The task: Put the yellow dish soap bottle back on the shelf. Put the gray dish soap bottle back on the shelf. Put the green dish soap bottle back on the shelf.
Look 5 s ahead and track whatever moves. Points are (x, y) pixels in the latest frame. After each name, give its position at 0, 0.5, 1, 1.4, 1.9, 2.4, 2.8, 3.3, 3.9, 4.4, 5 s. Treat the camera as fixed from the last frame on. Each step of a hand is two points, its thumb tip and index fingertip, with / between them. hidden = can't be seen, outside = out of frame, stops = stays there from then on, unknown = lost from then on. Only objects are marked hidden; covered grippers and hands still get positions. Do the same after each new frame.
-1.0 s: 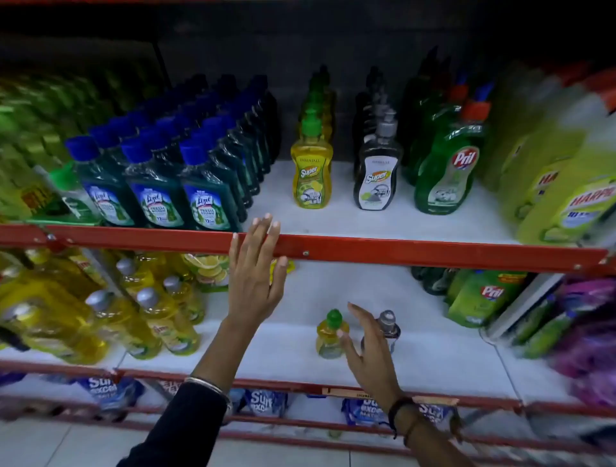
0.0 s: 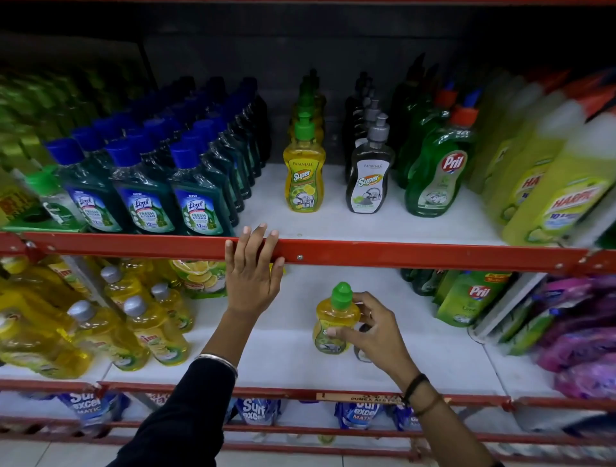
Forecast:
yellow dish soap bottle with green cap: (336, 322) (347, 195) (305, 191) stops
gray dish soap bottle: (364, 345) (364, 345) (364, 345) (364, 345) (376, 337) (381, 336) (411, 289) (392, 186) (381, 191) stops
left hand: (278, 251)/(269, 226) (278, 249)/(269, 223) (279, 249)/(270, 223) (279, 248)/(270, 223) (281, 249)/(268, 226) (280, 249)/(266, 227) (281, 251)/(266, 227) (281, 248)/(267, 224) (310, 251)/(295, 224) (374, 215)/(368, 179) (373, 213)/(365, 179)
right hand: (328, 332)/(340, 302) (339, 198)/(360, 165) (297, 191)/(310, 164) (346, 221)/(360, 192) (376, 350)/(382, 319) (376, 351)/(381, 324) (403, 297)/(415, 264) (386, 189)/(400, 164) (411, 189)/(425, 164) outside outside

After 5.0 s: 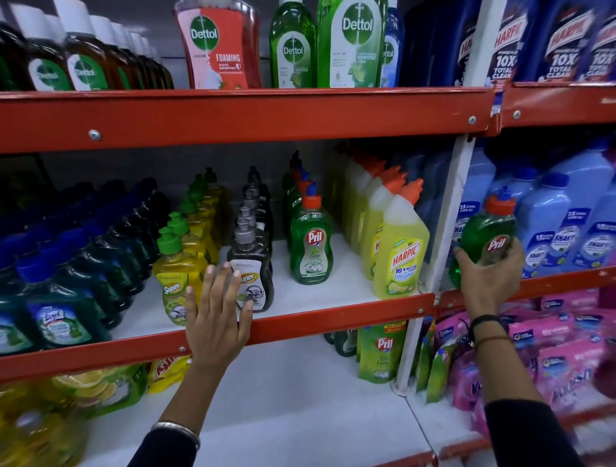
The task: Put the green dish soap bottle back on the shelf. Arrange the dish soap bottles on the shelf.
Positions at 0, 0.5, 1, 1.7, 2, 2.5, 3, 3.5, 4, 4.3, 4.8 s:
green Pril dish soap bottle: (486, 241) (430, 237) (316, 254) stops
left hand: (245, 293)/(232, 264) (245, 292)/(231, 263) (244, 293)/(232, 265) (291, 273)/(292, 252) (288, 262)/(297, 240) (287, 266)/(295, 241) (210, 261)/(227, 246) (199, 276)/(227, 250) (182, 298)/(201, 267) (96, 288)/(138, 257) (80, 293)/(143, 260)
right hand: (456, 246)/(507, 238) (398, 244)/(465, 231) (291, 264)/(346, 243) (366, 254)/(343, 249) (377, 254)/(338, 253) (371, 256)/(338, 252) (284, 278)/(277, 257) (289, 271)/(262, 261) (275, 293)/(265, 274) (198, 294)/(199, 268) (210, 270)/(192, 271)

